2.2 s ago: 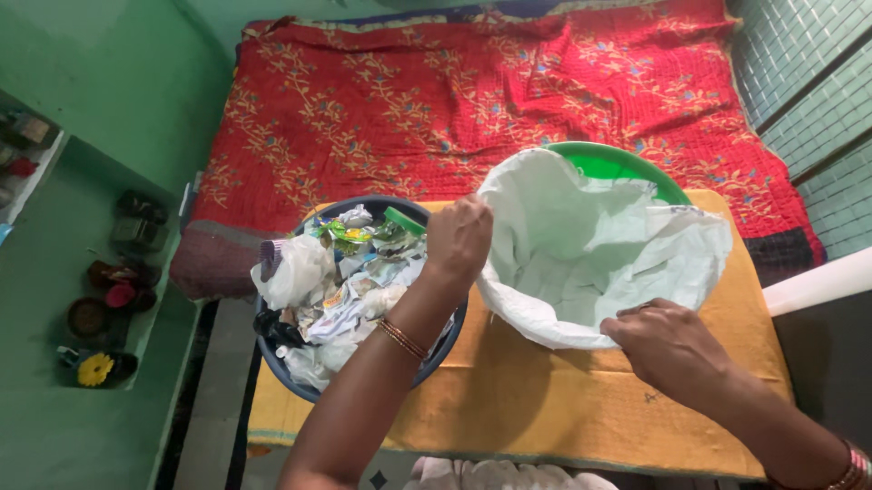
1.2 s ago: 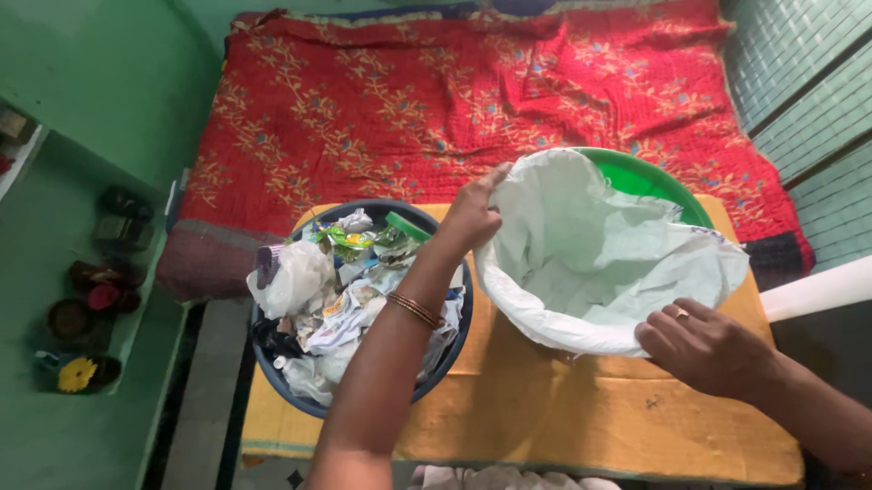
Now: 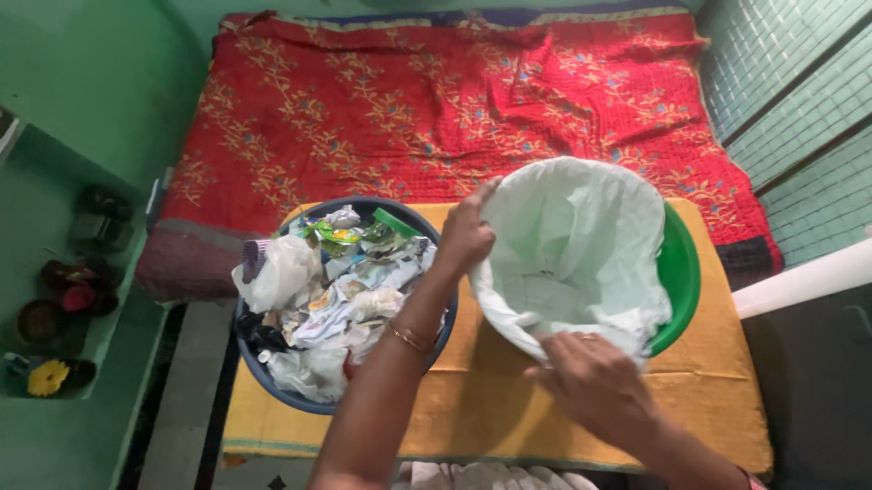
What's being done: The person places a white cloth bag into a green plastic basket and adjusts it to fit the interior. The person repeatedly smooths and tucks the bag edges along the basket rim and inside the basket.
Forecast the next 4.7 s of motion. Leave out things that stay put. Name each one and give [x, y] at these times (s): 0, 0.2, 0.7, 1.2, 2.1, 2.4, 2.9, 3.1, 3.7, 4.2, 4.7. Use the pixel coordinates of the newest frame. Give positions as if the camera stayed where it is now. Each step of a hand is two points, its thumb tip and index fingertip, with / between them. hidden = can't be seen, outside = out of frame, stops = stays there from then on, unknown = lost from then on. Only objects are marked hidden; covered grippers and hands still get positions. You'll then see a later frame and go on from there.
white cloth bag: [570, 259] [558, 269] [558, 287] [567, 240] [578, 256] [578, 250] [582, 259] [588, 264] [595, 266] [584, 254] [587, 261]
left hand: [480, 229]/[498, 179] [482, 216]/[511, 171] [462, 247]/[463, 192] [461, 240]/[460, 191] [474, 240]/[467, 187] [474, 241]/[469, 186] [481, 237]/[478, 185] [485, 230]/[480, 183] stops
right hand: [533, 373]/[546, 343] [536, 376]/[529, 330] [568, 277]/[555, 269] [529, 278]/[525, 277] [497, 329]/[486, 316] [493, 306]/[487, 282] [486, 306]/[481, 278] [505, 308]/[503, 289] [510, 278]/[500, 272] [475, 275]/[466, 266] [492, 262]/[479, 258]

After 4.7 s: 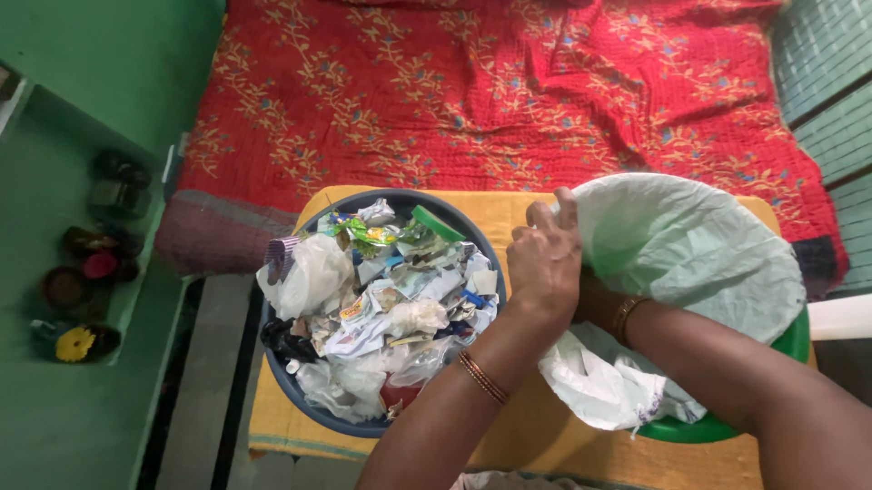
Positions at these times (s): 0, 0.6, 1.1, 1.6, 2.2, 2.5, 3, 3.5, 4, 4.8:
white cloth bag: [670, 283] [679, 292] [684, 298] [683, 300] [665, 259] [681, 314] [690, 322] [709, 322] [716, 321] [686, 319]
left hand: [555, 243]/[556, 189] [566, 239]/[564, 190] [568, 247]/[570, 195] [567, 242]/[568, 189] [563, 249]/[582, 191] [615, 352]/[615, 347] [617, 354]/[612, 350] [650, 410]/[637, 389] [645, 455]/[652, 441] [631, 383]/[633, 371]
right hand: [545, 267]/[529, 261] [555, 300]/[548, 293] [573, 311]/[568, 304] [597, 337]/[592, 331] [638, 355]/[624, 346] [665, 419]/[642, 385] [690, 418]/[675, 379] [751, 436]/[747, 398] [733, 449]/[737, 436] [711, 474]/[716, 469]

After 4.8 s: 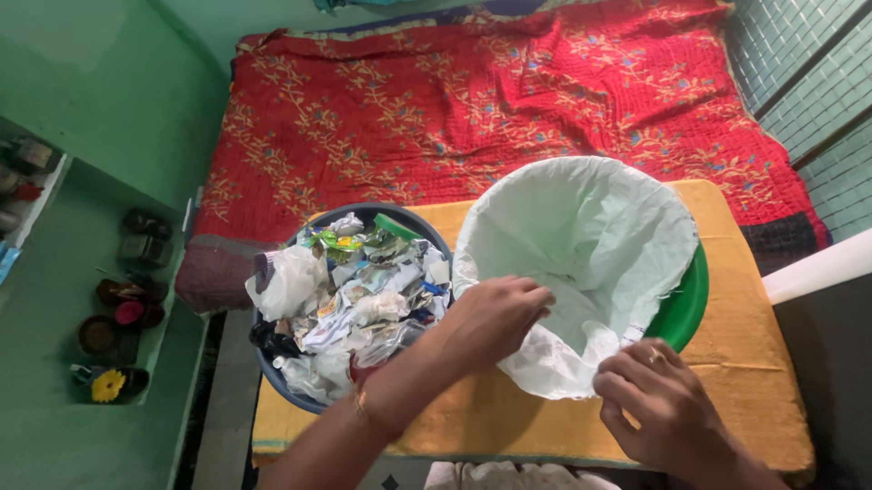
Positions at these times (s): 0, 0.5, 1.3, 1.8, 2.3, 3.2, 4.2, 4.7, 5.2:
white cloth bag: [575, 265] [573, 271] [542, 286] [552, 325] [540, 283] [568, 263] [579, 262] [583, 264] [590, 264]
left hand: [539, 327]/[543, 317] [546, 353]/[548, 348] [537, 350]/[539, 343] [539, 315]/[539, 313] [537, 354]/[536, 352] [485, 214]/[455, 174] [469, 246]/[467, 232] [474, 192]/[466, 196] [491, 180]/[515, 206]
right hand: [605, 393]/[603, 384] [605, 403]/[590, 385] [608, 395]/[597, 388] [609, 400]/[600, 394] [608, 396]/[599, 390] [569, 390]/[560, 370] [522, 330]/[494, 302] [527, 325]/[522, 315] [519, 314]/[510, 306]

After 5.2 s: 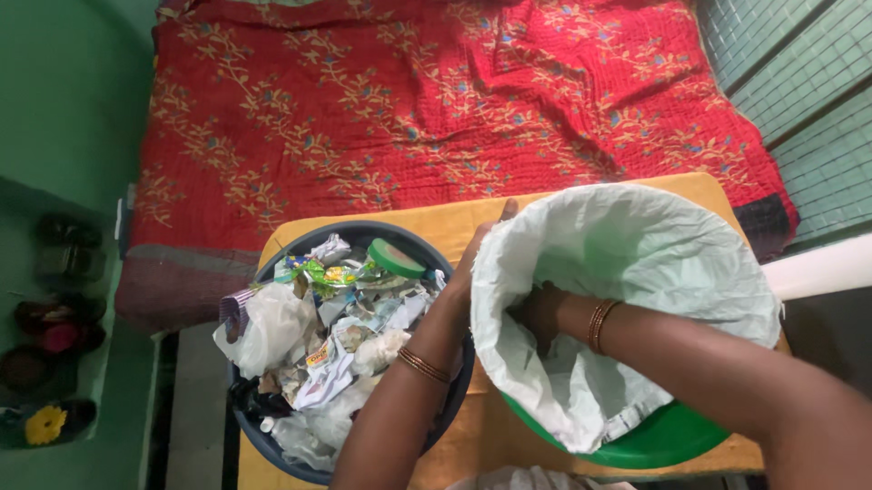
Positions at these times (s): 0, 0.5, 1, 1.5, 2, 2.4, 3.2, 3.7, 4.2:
white cloth bag: [620, 289] [618, 262] [628, 287] [655, 312] [644, 335] [640, 322] [653, 308] [682, 308] [638, 309]
green plastic basket: [634, 361] [634, 361] [634, 361] [634, 361] [634, 361] [634, 361] [634, 361] [677, 323] hidden
left hand: [513, 203]/[541, 231] [487, 225]/[493, 211] [549, 359]/[550, 330] [586, 420]/[585, 392] [546, 459]/[548, 449] [517, 440]/[539, 427] [539, 381]/[522, 316] [550, 374]/[556, 318] [525, 393]/[523, 344]
right hand: [535, 337]/[521, 325] [557, 335]/[540, 330] [599, 379]/[588, 339] [736, 413]/[720, 391] [726, 465]/[721, 460] [715, 456]/[714, 451] [610, 439]/[628, 424] [601, 432]/[619, 416] [629, 432]/[622, 417]

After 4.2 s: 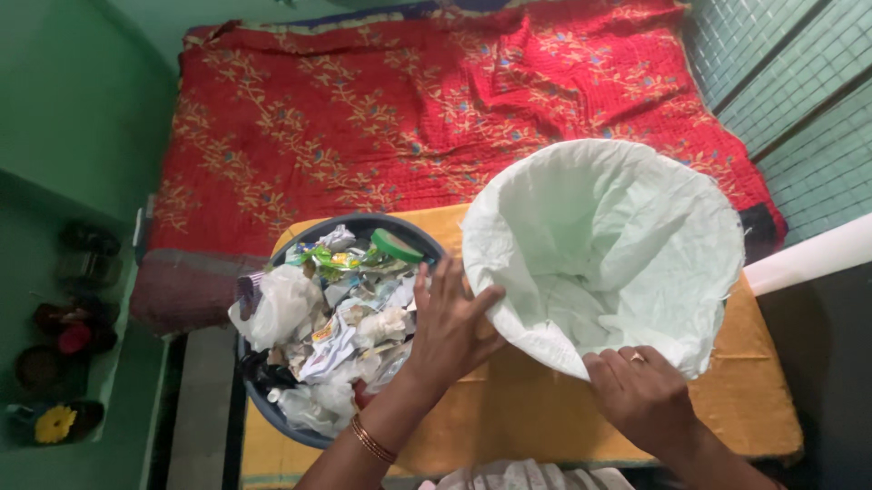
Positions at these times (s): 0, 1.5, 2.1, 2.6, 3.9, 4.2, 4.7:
left hand: [506, 341]/[501, 292] [506, 246]/[503, 210] [477, 269]/[469, 210] [476, 250]/[470, 235] [481, 258]/[468, 241] [484, 267]/[470, 246] [477, 274]/[458, 249]
right hand: [599, 373]/[592, 358] [594, 350]/[593, 327] [502, 303]/[499, 290] [504, 306]/[504, 297] [510, 319]/[505, 315] [515, 317]/[510, 312] [533, 327]/[527, 321]

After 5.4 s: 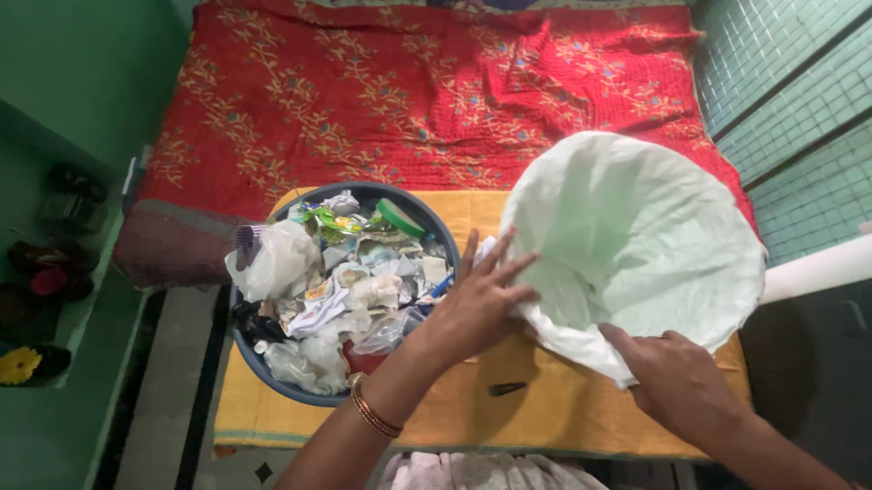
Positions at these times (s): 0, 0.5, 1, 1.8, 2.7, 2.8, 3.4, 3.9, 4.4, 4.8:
white cloth bag: [629, 259] [648, 246] [651, 241] [642, 237] [646, 233] [638, 228] [626, 247] [623, 268] [660, 275] [655, 283]
left hand: [524, 333]/[537, 302] [549, 322]/[562, 301] [556, 324]/[567, 307] [643, 370]/[639, 310] [712, 375]/[741, 284] [696, 363]/[749, 286] [630, 179]/[654, 125] [596, 181]/[583, 139] [572, 205]/[583, 157] [561, 211]/[587, 150]
right hand: [629, 387]/[603, 320] [639, 406]/[631, 388] [595, 353]/[610, 329] [705, 317]/[742, 282] [802, 213]/[772, 221] [762, 220]/[744, 222] [715, 179]/[718, 158] [696, 210]/[693, 201] [690, 238]/[700, 205] [539, 301]/[542, 277]

